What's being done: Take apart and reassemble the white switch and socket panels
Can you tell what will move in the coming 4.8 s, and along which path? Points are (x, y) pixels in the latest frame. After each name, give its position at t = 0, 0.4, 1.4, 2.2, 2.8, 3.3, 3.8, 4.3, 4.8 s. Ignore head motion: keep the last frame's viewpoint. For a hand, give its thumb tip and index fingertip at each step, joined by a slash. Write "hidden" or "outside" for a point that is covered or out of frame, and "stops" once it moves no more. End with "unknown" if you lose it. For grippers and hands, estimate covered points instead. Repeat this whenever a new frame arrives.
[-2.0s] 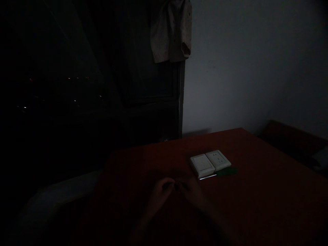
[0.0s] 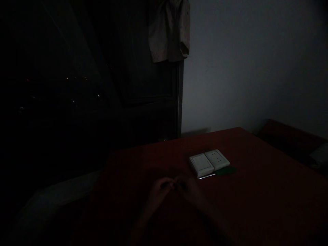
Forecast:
green-handled screwdriver: (218, 173) (218, 173) (223, 179) (218, 160) (200, 170) (199, 212) (194, 215) (199, 211) (198, 211)
white switch base: (201, 165) (201, 165) (201, 165) (192, 168) (167, 181) (167, 182) (168, 184) (168, 188) (166, 187)
white socket panel: (217, 159) (217, 159) (217, 159) (207, 163) (184, 174) stops
white square switch frame: (201, 163) (201, 163) (201, 163) (192, 166) (167, 179) (167, 181) (168, 182) (166, 179) (152, 165)
left hand: (172, 183)/(175, 183) (172, 183)/(175, 182) (179, 182)/(179, 174) (195, 180)/(188, 158) (166, 194)/(162, 170) (169, 193)/(165, 169) (171, 194)/(167, 171) (169, 191)/(164, 168) (153, 173)/(153, 156)
right hand: (176, 184)/(172, 185) (177, 185)/(171, 186) (231, 181)/(222, 174) (216, 162)/(215, 167) (199, 176)/(196, 175) (204, 221)/(198, 205) (200, 225)/(192, 208) (203, 219)/(198, 206) (202, 219)/(196, 203)

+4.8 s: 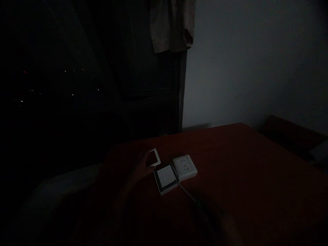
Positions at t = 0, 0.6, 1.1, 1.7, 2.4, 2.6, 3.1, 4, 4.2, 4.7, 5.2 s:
green-handled screwdriver: (198, 202) (200, 202) (202, 198) (199, 188) (197, 177) (197, 176) (198, 181) (196, 189) (197, 190) (193, 189) (188, 179)
white switch base: (167, 180) (167, 180) (167, 191) stops
white switch rocker: hidden hidden hidden hidden hidden hidden hidden (150, 168) (156, 161) (161, 161) (161, 161)
left hand: (154, 166)/(154, 149) (170, 179)/(168, 163) (170, 202)/(167, 176) (168, 199)/(168, 177) (169, 198)/(167, 176) (168, 199)/(167, 177) (167, 199)/(167, 177) (151, 172)/(148, 162) (159, 166)/(157, 157) (160, 180)/(161, 168) (161, 201)/(162, 179)
right hand: (201, 210)/(196, 194) (203, 208)/(198, 195) (210, 204)/(201, 198) (207, 190)/(197, 191) (198, 175)/(203, 184) (202, 178)/(200, 185) (200, 183)/(201, 190) (200, 192)/(192, 192) (200, 192)/(190, 190) (197, 190)/(189, 192) (191, 183)/(190, 188)

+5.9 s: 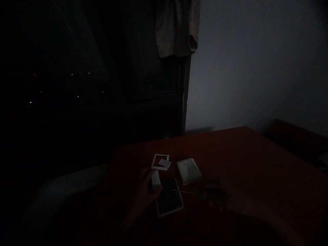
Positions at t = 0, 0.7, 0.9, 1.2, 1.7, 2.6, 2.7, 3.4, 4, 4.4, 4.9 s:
green-handled screwdriver: (201, 194) (205, 192) (202, 187) (197, 176) (190, 178) (188, 178) (187, 177) (184, 175) (187, 175) (182, 175) (181, 173)
white switch rocker: (156, 180) (157, 161) stops
left hand: (158, 187)/(158, 171) (159, 180)/(160, 167) (165, 205)/(164, 180) (168, 209)/(164, 182) (169, 208)/(164, 181) (171, 211)/(166, 182) stops
right hand: (203, 194)/(203, 202) (213, 199)/(202, 191) (215, 196)/(202, 187) (205, 174)/(202, 167) (192, 174)/(190, 170) (187, 174)/(187, 168) (186, 175)/(186, 169) (179, 171)/(181, 165) (182, 167)/(185, 163) (179, 170)/(181, 163) (178, 165)/(179, 160)

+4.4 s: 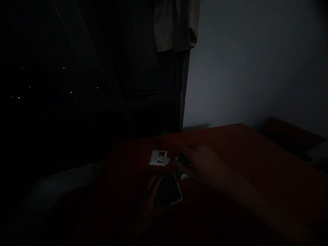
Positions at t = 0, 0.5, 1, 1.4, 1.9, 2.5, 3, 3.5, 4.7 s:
right hand: (178, 164)/(179, 158) (176, 160)/(177, 155) (180, 164)/(176, 157) (179, 162)/(176, 156) (180, 168)/(172, 157) (176, 165)/(178, 157) (177, 159)/(180, 155) (179, 164)/(176, 156) (181, 171)/(175, 158)

